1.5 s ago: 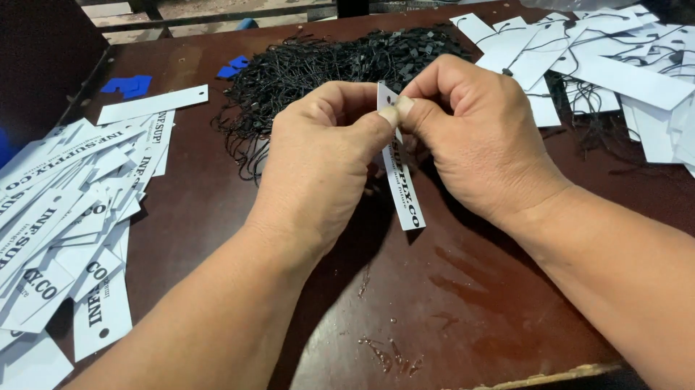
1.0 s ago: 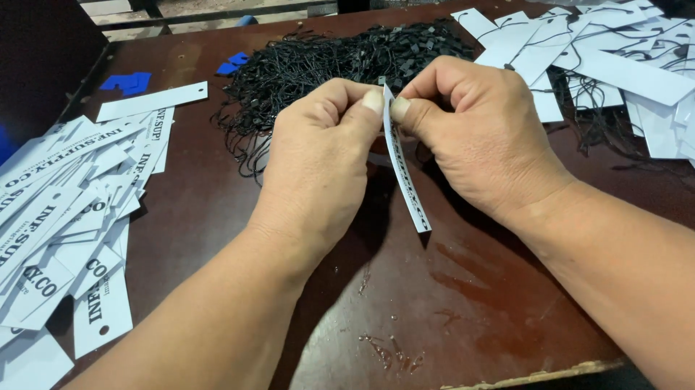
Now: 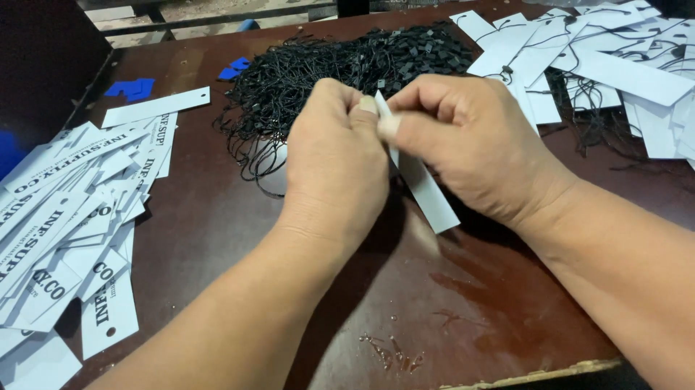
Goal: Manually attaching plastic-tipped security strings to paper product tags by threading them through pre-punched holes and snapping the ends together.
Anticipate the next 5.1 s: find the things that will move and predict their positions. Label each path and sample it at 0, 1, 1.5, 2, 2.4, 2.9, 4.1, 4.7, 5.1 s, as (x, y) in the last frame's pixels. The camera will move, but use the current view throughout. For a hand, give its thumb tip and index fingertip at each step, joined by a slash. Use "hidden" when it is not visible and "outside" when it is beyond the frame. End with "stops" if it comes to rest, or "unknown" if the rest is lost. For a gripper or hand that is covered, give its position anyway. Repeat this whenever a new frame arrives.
white paper product tag: (418, 173) (413, 137) (422, 118) (443, 113) (453, 94) (465, 67) outside (597, 84) (597, 84)
black plastic-tipped string: hidden (381, 92) (406, 78) (430, 66) (438, 52) (465, 25) outside hidden hidden
left hand: (363, 103)/(367, 122) (291, 80)/(288, 89) (386, 127)/(374, 125) (365, 129)/(366, 157) (365, 129)/(361, 158) (372, 134)/(376, 160) (357, 126)/(372, 142) (327, 117)/(331, 104) (346, 131)/(351, 135)
right hand: (387, 115)/(391, 138) (416, 101)/(416, 116) (436, 79)/(435, 89) (455, 74)/(469, 44) (455, 92)/(459, 55) (471, 81)/(477, 32) outside (390, 110)/(378, 94) (372, 114)/(391, 120)

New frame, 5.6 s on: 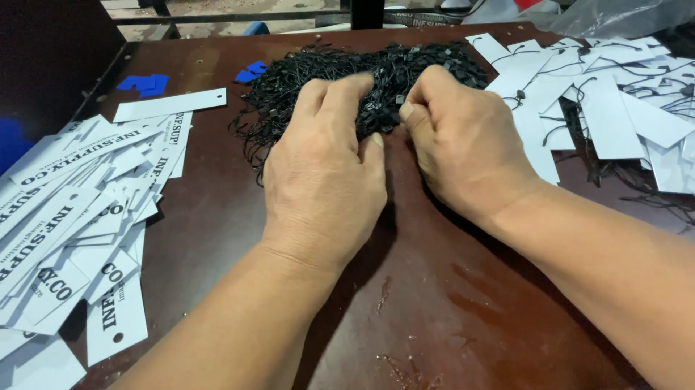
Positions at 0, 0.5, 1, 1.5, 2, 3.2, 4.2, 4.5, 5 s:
black plastic-tipped string: hidden (485, 102) (478, 106) (423, 132) (435, 198) (414, 180) (455, 163) (458, 161) (447, 159)
left hand: (371, 142)/(368, 88) (345, 127)/(356, 130) (357, 58)/(364, 70) (428, 93)/(431, 102) (365, 131)/(388, 115) (405, 170)/(428, 148) (408, 172)/(421, 160) (405, 166)/(422, 158) (311, 134)/(321, 125)
right hand: (409, 110)/(412, 121) (523, 98)/(511, 79) (517, 122)/(500, 104) (428, 130)/(425, 118) (446, 140)/(443, 164) (418, 183)/(414, 193) (514, 45)/(521, 48) (560, 38)/(563, 46) (476, 109)/(468, 120)

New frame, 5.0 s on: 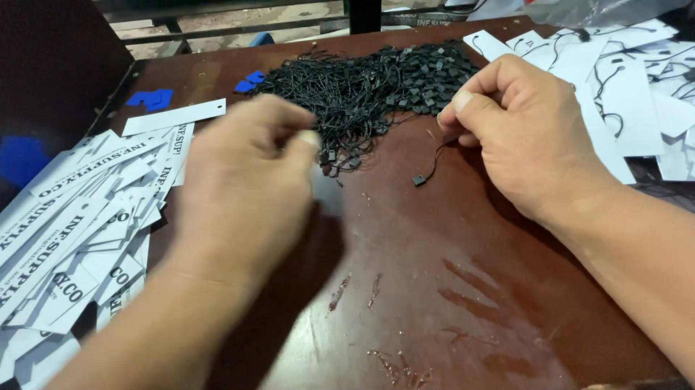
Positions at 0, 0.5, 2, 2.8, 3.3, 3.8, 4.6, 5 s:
white paper product tag: hidden hidden (411, 174) (433, 201) (439, 205) (441, 210) (437, 200) (438, 169)
black plastic-tipped string: (437, 157) (439, 158) (433, 166) hidden hidden hidden (403, 141) (398, 125)
left hand: (301, 139)/(311, 129) (133, 162)/(91, 164) (424, 159)/(442, 116) (415, 144)/(415, 156) (402, 138)/(397, 159) (404, 142)/(401, 163) (387, 139)/(387, 162) (367, 136)/(371, 147)
right hand: (462, 107)/(454, 118) (458, 113)/(449, 123) (437, 121)/(445, 134) (426, 134)/(427, 149) (435, 140)/(420, 160) (421, 165)/(417, 163) (430, 169)/(410, 155) (443, 141)/(431, 141)

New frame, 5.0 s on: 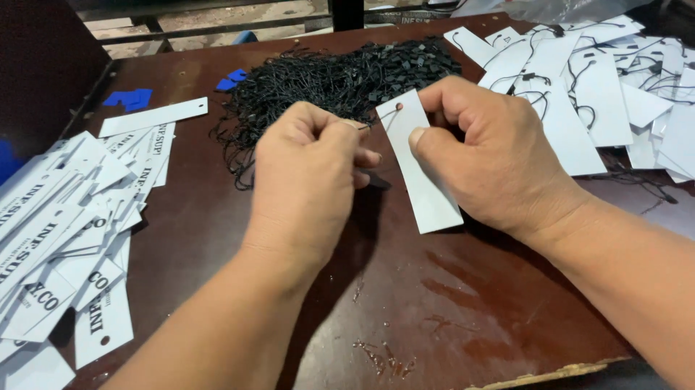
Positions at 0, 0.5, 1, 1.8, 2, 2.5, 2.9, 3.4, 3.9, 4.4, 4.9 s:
white paper product tag: (418, 163) (433, 142) (455, 119) (482, 102) (483, 101) (488, 86) (503, 50) (569, 35) hidden hidden hidden
black plastic-tipped string: (378, 119) (404, 95) (442, 69) (475, 49) (477, 50) (479, 41) (526, 12) outside hidden hidden hidden
left hand: (348, 131)/(351, 141) (293, 105)/(278, 109) (310, 106)/(293, 120) (308, 127)/(321, 148) (308, 128)/(321, 151) (324, 128)/(333, 151) (334, 130)/(349, 133) (331, 132)/(346, 140) (280, 112)/(288, 96) (314, 128)/(329, 127) (340, 136)/(350, 128)
right hand: (422, 134)/(411, 135) (442, 114)/(423, 113) (471, 97)/(452, 89) (494, 77)/(513, 46) (497, 81)/(508, 63) (496, 78)/(499, 46) (499, 74)/(541, 22) (577, 13)/outside (541, 59)/(524, 37) (427, 123)/(423, 110) (433, 124)/(430, 136)

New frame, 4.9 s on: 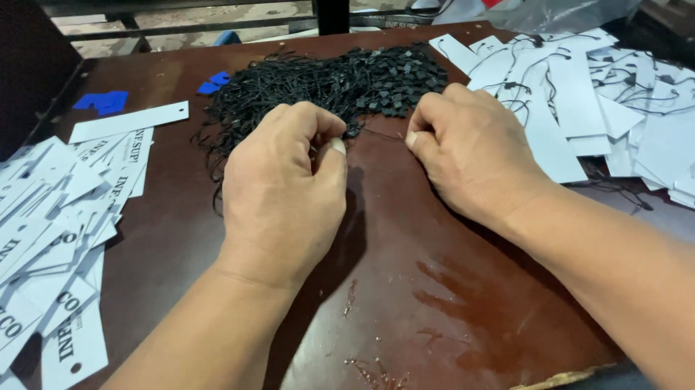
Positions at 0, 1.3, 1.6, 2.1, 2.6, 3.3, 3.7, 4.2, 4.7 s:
white paper product tag: hidden hidden hidden hidden hidden hidden hidden outside (342, 164)
black plastic-tipped string: (386, 134) (388, 162) (384, 162) (404, 138) (398, 158) (387, 152) (388, 153) (385, 159) (389, 151)
left hand: (330, 145)/(339, 137) (376, 164)/(371, 170) (372, 165)/(370, 166) (349, 157)/(355, 160) (371, 159)/(374, 111) (197, 116)/(192, 89) (44, 205)/outside outside (313, 153)/(334, 143)
right hand: (422, 132)/(418, 144) (384, 164)/(395, 172) (387, 161)/(397, 171) (447, 109)/(436, 123) (379, 165)/(372, 140) (395, 155)/(393, 172) (399, 156)/(395, 171) (397, 162)/(393, 180) (401, 152)/(398, 164)

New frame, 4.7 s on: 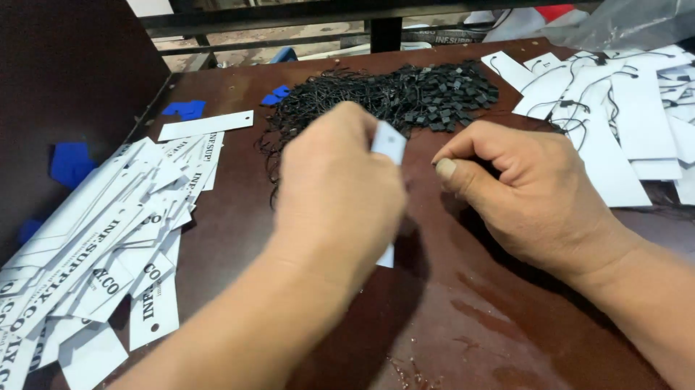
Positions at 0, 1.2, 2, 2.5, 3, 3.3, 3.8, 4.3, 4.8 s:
white paper product tag: (389, 173) (434, 212) (432, 233) (428, 230) (444, 237) (464, 239) (468, 208) (468, 190) (498, 150)
black plastic-tipped string: (434, 164) (450, 179) (439, 163) (436, 169) (432, 167) (429, 166) (425, 164) (399, 143) (489, 112)
left hand: (363, 161)/(382, 153) (443, 181)/(457, 162) (429, 166)/(444, 182) (421, 171)/(436, 177) (426, 176)/(432, 188) (422, 172)/(423, 193) (393, 157)/(398, 173) (359, 148)/(351, 156) (440, 186)/(430, 170)
right hand: (446, 165)/(442, 177) (454, 155)/(450, 166) (434, 172)/(441, 180) (437, 173)/(444, 181) (431, 175)/(437, 184) (435, 174)/(431, 189) (453, 169)/(440, 175) (459, 152)/(456, 163) (514, 117)/(516, 128)

